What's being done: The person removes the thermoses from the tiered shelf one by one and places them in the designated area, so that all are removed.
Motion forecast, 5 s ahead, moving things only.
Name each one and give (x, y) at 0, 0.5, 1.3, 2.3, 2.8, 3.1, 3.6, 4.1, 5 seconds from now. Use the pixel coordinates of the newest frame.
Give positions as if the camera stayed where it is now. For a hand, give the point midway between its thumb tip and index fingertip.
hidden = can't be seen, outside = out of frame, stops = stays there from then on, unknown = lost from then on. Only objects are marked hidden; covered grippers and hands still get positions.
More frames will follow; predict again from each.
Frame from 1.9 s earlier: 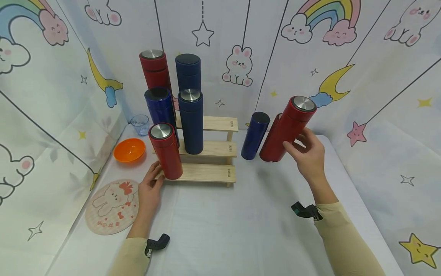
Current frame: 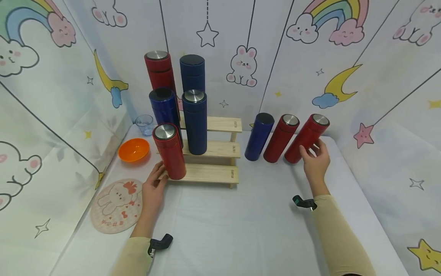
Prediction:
right hand: (310, 140) (308, 142) (307, 144) (313, 146) (290, 138) (274, 134) (252, 130) (236, 126) (214, 123)

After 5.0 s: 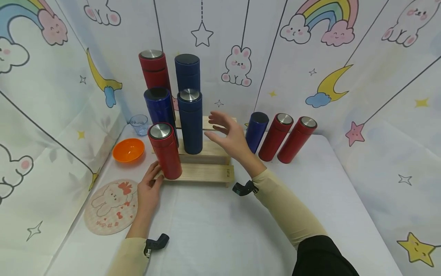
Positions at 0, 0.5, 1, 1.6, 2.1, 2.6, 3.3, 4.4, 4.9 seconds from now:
dark blue thermos with silver lid: (191, 123) (191, 123) (191, 123) (191, 123) (192, 123) (198, 124) (214, 125) (239, 129) (252, 130)
right hand: (209, 122) (202, 122) (196, 125) (194, 125) (194, 126) (200, 126) (216, 128) (241, 132) (254, 133)

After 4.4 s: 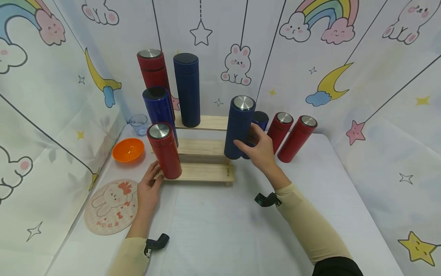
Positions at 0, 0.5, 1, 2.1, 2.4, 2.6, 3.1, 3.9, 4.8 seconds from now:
dark blue thermos with silver lid: (238, 128) (252, 129) (258, 136) (257, 150) stops
right hand: (241, 131) (254, 133) (261, 138) (259, 152) (258, 153) (258, 154) (257, 154) (258, 158) (257, 165)

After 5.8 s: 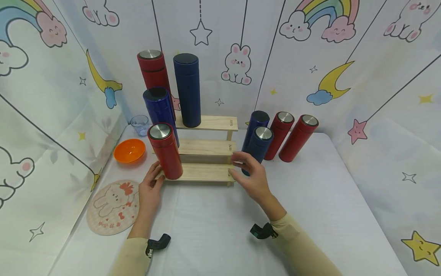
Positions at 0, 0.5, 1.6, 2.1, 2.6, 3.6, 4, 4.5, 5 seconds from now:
right hand: (233, 162) (221, 163) (195, 155) (186, 153) (180, 153) (171, 153) stops

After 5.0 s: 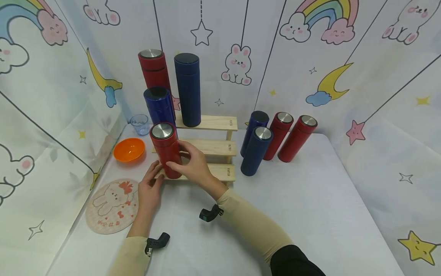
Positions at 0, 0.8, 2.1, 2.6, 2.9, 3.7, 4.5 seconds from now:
red thermos with silver lid: (167, 151) (178, 152) (200, 154) (211, 155) (216, 155) (232, 157) (253, 161)
right hand: (170, 152) (181, 152) (202, 156) (213, 156) (218, 157) (234, 160) (256, 165)

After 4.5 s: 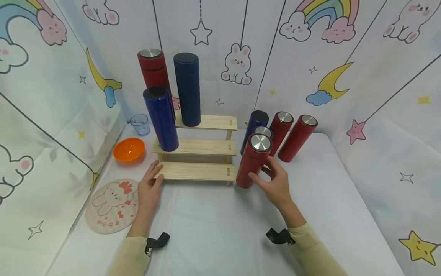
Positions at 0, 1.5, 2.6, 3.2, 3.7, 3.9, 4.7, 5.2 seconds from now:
red thermos with silver lid: (253, 161) (280, 153) (279, 153) (279, 154) (282, 151) stops
right hand: (255, 164) (284, 156) (283, 155) (283, 155) (290, 158) (291, 162) (274, 158) (254, 151)

